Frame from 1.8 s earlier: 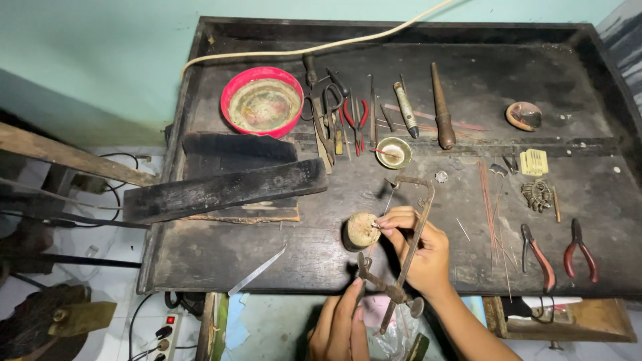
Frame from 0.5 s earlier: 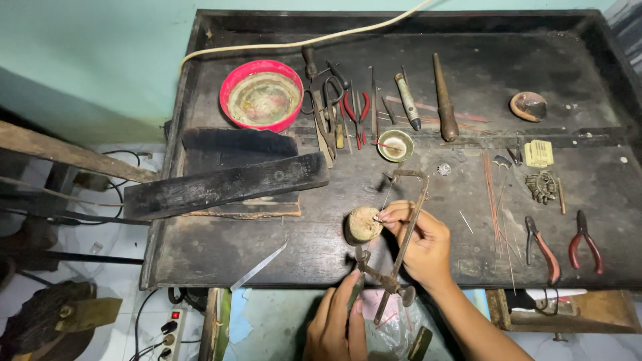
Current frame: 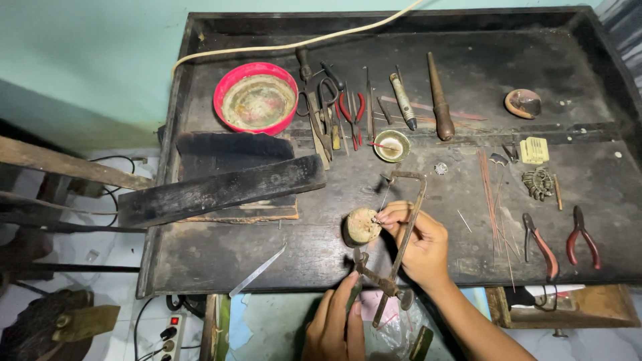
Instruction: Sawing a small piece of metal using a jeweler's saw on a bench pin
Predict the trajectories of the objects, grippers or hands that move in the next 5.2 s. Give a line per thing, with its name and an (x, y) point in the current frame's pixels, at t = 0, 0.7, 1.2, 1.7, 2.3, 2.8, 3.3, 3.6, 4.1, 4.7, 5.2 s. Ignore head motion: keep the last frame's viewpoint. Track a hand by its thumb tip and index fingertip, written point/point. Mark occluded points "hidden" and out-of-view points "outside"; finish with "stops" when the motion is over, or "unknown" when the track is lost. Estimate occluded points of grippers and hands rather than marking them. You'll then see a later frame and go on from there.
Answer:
jeweler's saw: (397, 251) (401, 252) (402, 244) (396, 250) (394, 258) (397, 279) (399, 282) (405, 260) (400, 274) (404, 263) (399, 277)
left hand: (354, 303)/(358, 275) (357, 303)/(360, 274) (359, 292)/(363, 263) (355, 300)/(358, 272) (360, 304)/(356, 299) (350, 319)/(353, 297) (349, 324)/(356, 321) (359, 296)/(358, 290) (362, 321)/(360, 309) (360, 297)/(358, 296) (355, 321)/(356, 307)

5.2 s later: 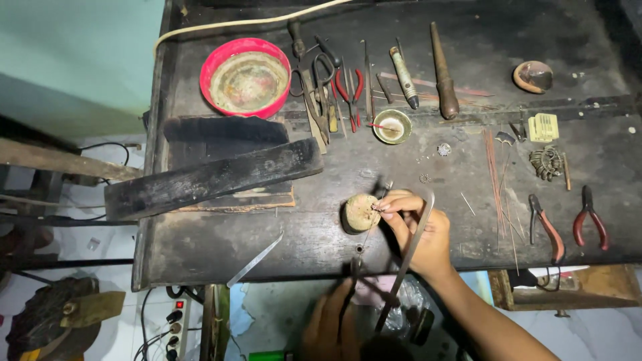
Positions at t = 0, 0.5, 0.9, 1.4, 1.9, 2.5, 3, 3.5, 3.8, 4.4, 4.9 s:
jeweler's saw: (400, 265) (383, 260) (353, 240) (324, 244) (324, 237) (315, 255) (312, 244) stops
small round copper-colored metal piece: (375, 207) (375, 207) (375, 207) (375, 207) (375, 206) (376, 207) (419, 222) (438, 253) (438, 257) (432, 248) (427, 229)
left hand: (355, 312)/(356, 296) (351, 303)/(349, 281) (346, 295)/(346, 269) (335, 308)/(340, 283) (340, 298)/(346, 276) (326, 319)/(331, 296) (328, 307)/(328, 285) stops
right hand: (386, 211)/(387, 213) (386, 211)/(390, 214) (386, 210)/(387, 214) (385, 209)/(386, 213) (386, 209)/(386, 213) (384, 210)/(386, 213) (423, 233)/(447, 225) (438, 262)/(475, 255) (434, 268)/(479, 257) (428, 259)/(470, 248) (435, 236)/(433, 233)

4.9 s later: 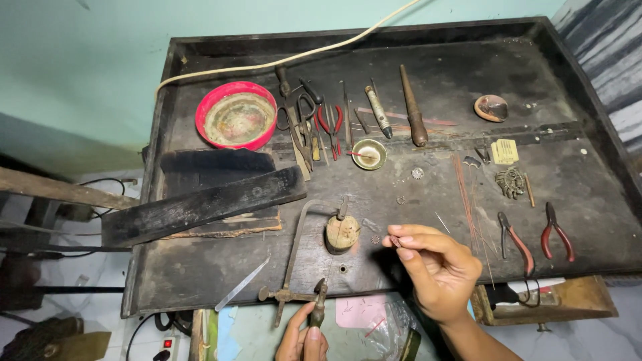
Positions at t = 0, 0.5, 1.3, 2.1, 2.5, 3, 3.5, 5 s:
jeweler's saw: (298, 263) (298, 264) (374, 256) (373, 255) (373, 255) (376, 256) (381, 251) (383, 242)
small round copper-colored metal piece: (395, 242) (393, 240) (356, 225) stops
left hand: (314, 328)/(316, 304) (315, 328)/(316, 303) (338, 310)/(339, 282) (339, 307)/(336, 280) (342, 307)/(338, 280) (338, 306)/(337, 279) (341, 302)/(341, 274) (346, 292)/(344, 263)
right hand: (403, 248)/(401, 244) (402, 248)/(401, 241) (363, 229)/(369, 220) (361, 227)/(363, 230) stops

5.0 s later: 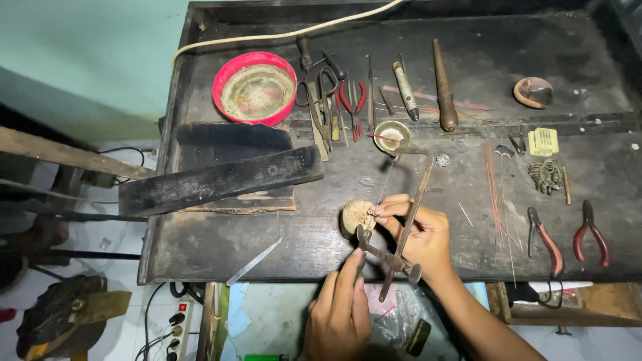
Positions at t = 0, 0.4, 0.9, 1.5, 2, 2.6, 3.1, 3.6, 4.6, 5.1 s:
jeweler's saw: (401, 233) (405, 233) (393, 271) (404, 247) (406, 243) (401, 260) (402, 261) (403, 254) (398, 265) (393, 278)
left hand: (359, 281)/(358, 251) (358, 280)/(357, 251) (341, 312)/(348, 290) (352, 287)/(354, 267) (354, 284)/(355, 288) (347, 303)/(353, 290) (347, 308)/(353, 314) (348, 299)/(354, 297) (345, 311)/(350, 308) (337, 322)/(342, 297)

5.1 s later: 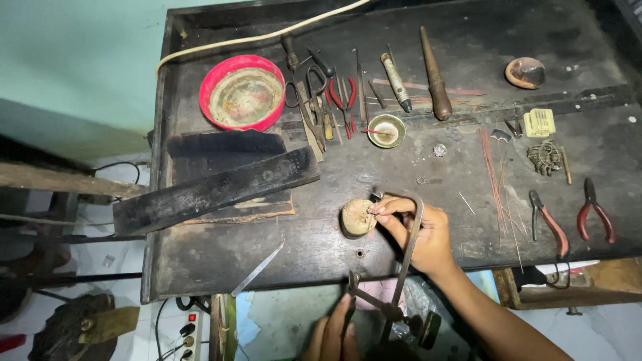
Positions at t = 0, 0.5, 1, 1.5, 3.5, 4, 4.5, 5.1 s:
jeweler's saw: (399, 275) (386, 258) (332, 252) (323, 250) hidden hidden (284, 311) hidden
small round copper-colored metal piece: (370, 211) (371, 210) (372, 210) (374, 210) (461, 267) (460, 262) (455, 257) (402, 227)
right hand: (379, 216)/(382, 215) (380, 216)/(384, 217) (381, 215)/(383, 216) (381, 215)/(384, 216) (451, 283)/(504, 268) (451, 268)/(506, 272) (447, 269)/(494, 262) (405, 231)/(399, 227)

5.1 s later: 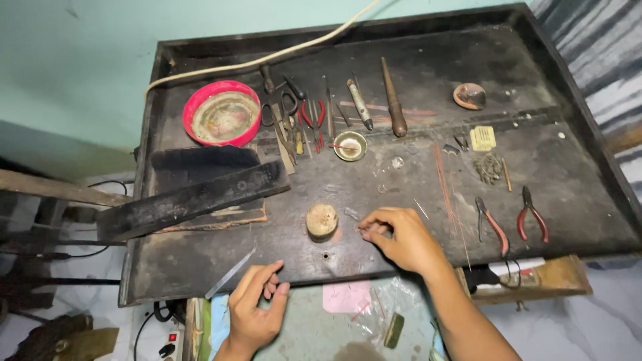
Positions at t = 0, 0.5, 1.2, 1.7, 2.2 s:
small round copper-colored metal piece: (362, 230) (349, 218) hidden hidden hidden
right hand: (365, 233)/(360, 230) (352, 222)/(349, 216) (374, 200)/(377, 190) outside unknown

